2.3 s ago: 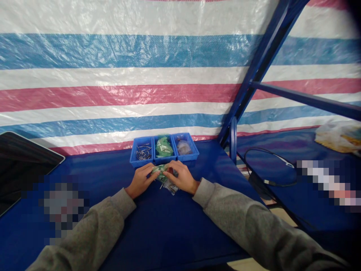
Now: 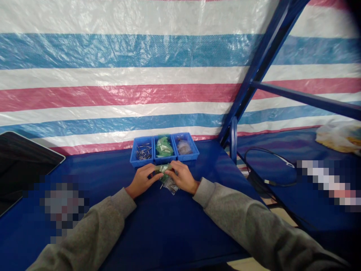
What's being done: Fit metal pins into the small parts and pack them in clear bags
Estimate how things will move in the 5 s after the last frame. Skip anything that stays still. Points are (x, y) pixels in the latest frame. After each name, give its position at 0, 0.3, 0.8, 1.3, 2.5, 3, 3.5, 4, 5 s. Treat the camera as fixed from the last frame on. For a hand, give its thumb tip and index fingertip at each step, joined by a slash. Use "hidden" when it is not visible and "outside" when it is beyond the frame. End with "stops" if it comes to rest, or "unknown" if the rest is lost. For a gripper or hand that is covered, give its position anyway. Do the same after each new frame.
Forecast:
left hand: (162, 176)/(160, 173) (160, 174)/(158, 177) (158, 172)/(161, 170) (160, 174)/(159, 165) (160, 174)/(157, 175) (159, 172)/(154, 177) (160, 174)/(159, 174) (159, 172)/(159, 175) (159, 173)/(159, 169)

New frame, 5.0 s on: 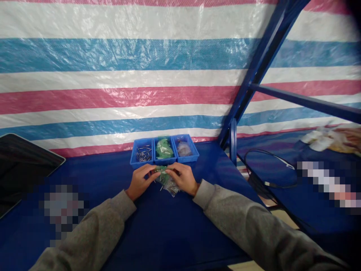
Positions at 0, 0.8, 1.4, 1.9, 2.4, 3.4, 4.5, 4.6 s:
right hand: (168, 171)/(166, 172) (166, 172)/(165, 172) (165, 175)/(168, 178) (165, 175)/(169, 179) (165, 176)/(167, 178) (168, 172)/(166, 171) stops

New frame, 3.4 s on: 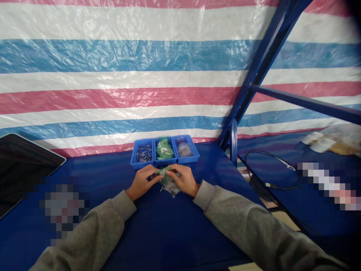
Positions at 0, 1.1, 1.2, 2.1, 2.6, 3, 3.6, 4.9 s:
small green plastic bag: (164, 173) (162, 172) (162, 172) (162, 173) (161, 173) (164, 166) (168, 152) (165, 151)
left hand: (162, 178)/(162, 175) (159, 174)/(158, 176) (158, 174)/(158, 174) (160, 174)/(157, 176) (158, 173)/(156, 176) (159, 172)/(159, 168) (158, 172)/(159, 172) (155, 169)/(155, 169)
right hand: (168, 173)/(166, 172) (167, 173)/(166, 172) (168, 172)/(167, 172) (168, 171)/(167, 173) (167, 173)/(167, 174) (171, 167)/(170, 170) (178, 156)/(174, 152) (170, 164)/(169, 161)

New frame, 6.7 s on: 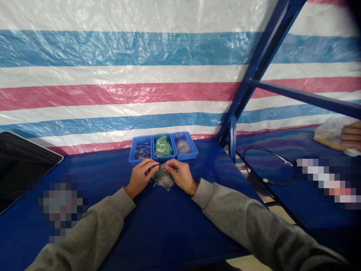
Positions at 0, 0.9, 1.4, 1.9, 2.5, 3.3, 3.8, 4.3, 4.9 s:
left hand: (157, 168)/(160, 165) (159, 171)/(160, 170) (158, 172)/(161, 170) (158, 173)/(161, 170) (160, 173)/(161, 170) (159, 173)/(161, 172) stops

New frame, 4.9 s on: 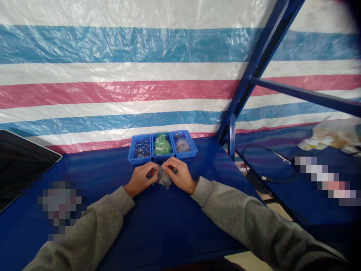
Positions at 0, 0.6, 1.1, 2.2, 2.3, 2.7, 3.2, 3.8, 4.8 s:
left hand: (157, 172)/(159, 171) (156, 170)/(158, 166) (157, 170)/(159, 165) (155, 169)/(158, 164) (155, 169)/(157, 163) (156, 170)/(157, 166) (155, 169)/(155, 169) (152, 167)/(153, 170) (157, 168)/(156, 166)

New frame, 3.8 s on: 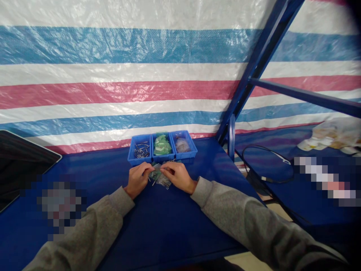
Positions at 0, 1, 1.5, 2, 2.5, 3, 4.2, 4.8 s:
small clear plastic bag: (157, 169) (160, 166) (159, 167) (158, 167) (158, 167) (158, 166) (181, 146) (181, 144)
right hand: (161, 170)/(160, 171) (165, 168)/(163, 168) (165, 168)/(163, 168) (164, 169)/(162, 169) (164, 169)/(162, 170) (164, 169)/(163, 173) (187, 141)/(183, 141) (164, 168)/(163, 169)

